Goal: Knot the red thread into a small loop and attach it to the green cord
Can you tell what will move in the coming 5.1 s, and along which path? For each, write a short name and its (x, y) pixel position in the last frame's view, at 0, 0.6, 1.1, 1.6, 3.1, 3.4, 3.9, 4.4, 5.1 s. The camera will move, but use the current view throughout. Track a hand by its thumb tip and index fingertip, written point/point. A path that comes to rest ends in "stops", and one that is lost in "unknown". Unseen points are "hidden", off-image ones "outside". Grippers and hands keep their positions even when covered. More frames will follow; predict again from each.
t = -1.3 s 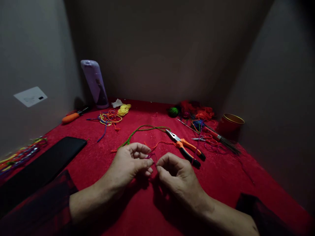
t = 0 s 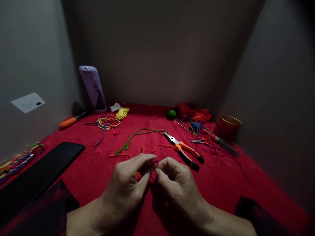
left hand: (153, 170)/(160, 160) (151, 173)/(160, 160) (151, 171)/(157, 157) (158, 166)/(149, 151) (158, 168)/(153, 153) (157, 168)/(152, 153) (153, 172)/(154, 159) (154, 169)/(152, 158) (155, 169)/(152, 155)
right hand: (156, 169)/(158, 177) (156, 170)/(158, 177) (157, 170)/(158, 178) (160, 164)/(156, 166) (155, 164)/(159, 171) (157, 161)/(157, 167) (154, 169)/(153, 171) (157, 167)/(156, 174) (156, 169)/(156, 173)

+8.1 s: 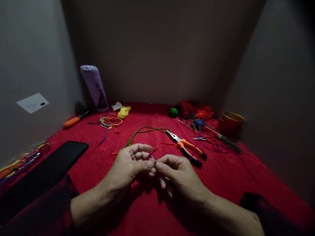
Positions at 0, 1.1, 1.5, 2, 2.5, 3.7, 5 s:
left hand: (157, 161)/(151, 150) (161, 165)/(155, 152) (160, 171)/(158, 156) (158, 171)/(156, 155) (160, 168)/(156, 153) (159, 170)/(155, 152) (160, 160)/(153, 147)
right hand: (156, 161)/(154, 172) (155, 162)/(156, 172) (154, 164)/(157, 167) (154, 165)/(155, 170) (157, 160)/(157, 168) (156, 164)/(159, 171) (161, 156)/(165, 162)

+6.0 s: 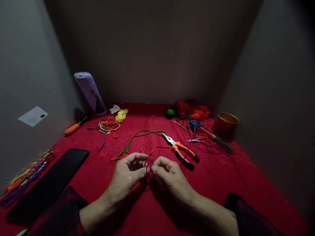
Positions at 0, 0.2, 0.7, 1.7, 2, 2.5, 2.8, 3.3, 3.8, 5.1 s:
left hand: (153, 168)/(148, 158) (152, 169)/(148, 159) (148, 166)/(145, 158) (143, 163)/(140, 156) (145, 167)/(143, 160) (147, 171)/(145, 163) (147, 169)/(144, 162) (147, 172)/(146, 163) (150, 174)/(149, 165) (150, 171)/(149, 163)
right hand: (152, 166)/(157, 172) (151, 166)/(157, 173) (154, 161)/(154, 171) (162, 167)/(172, 176) (154, 165)/(156, 169) (155, 169)/(157, 174) (153, 173)/(156, 178) (152, 172)/(151, 177) (149, 170)/(151, 172) (151, 168)/(158, 173)

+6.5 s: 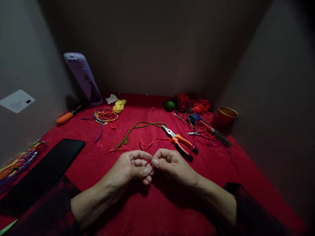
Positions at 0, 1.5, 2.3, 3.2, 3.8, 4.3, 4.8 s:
dark red thread: (151, 165) (154, 170) (148, 163) (146, 166) (144, 168) (146, 168) (149, 168)
left hand: (154, 171)/(152, 161) (158, 173)/(156, 166) (153, 167)/(149, 161) (145, 176)/(146, 173) (149, 176)/(149, 170) (142, 174)/(145, 172) (149, 172)/(147, 167)
right hand: (152, 162)/(156, 166) (153, 160)/(153, 167) (154, 165)/(150, 166) (146, 171)/(143, 170) (151, 171)/(149, 172) (146, 174)/(142, 169) (154, 167)/(154, 171)

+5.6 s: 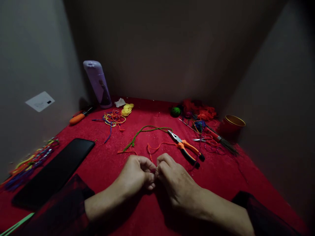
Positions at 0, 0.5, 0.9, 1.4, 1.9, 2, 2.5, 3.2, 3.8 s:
dark red thread: (156, 174) (158, 174) (150, 173) (153, 175) (162, 177) (161, 177) (153, 181) (153, 179) (181, 150)
right hand: (160, 178)/(159, 180) (167, 175)/(168, 171) (157, 178)/(156, 180) (160, 185)/(159, 186) (170, 171)/(172, 172) (169, 185)/(169, 172) (156, 189)/(160, 184) (160, 181)/(159, 186) (213, 109)/(219, 118)

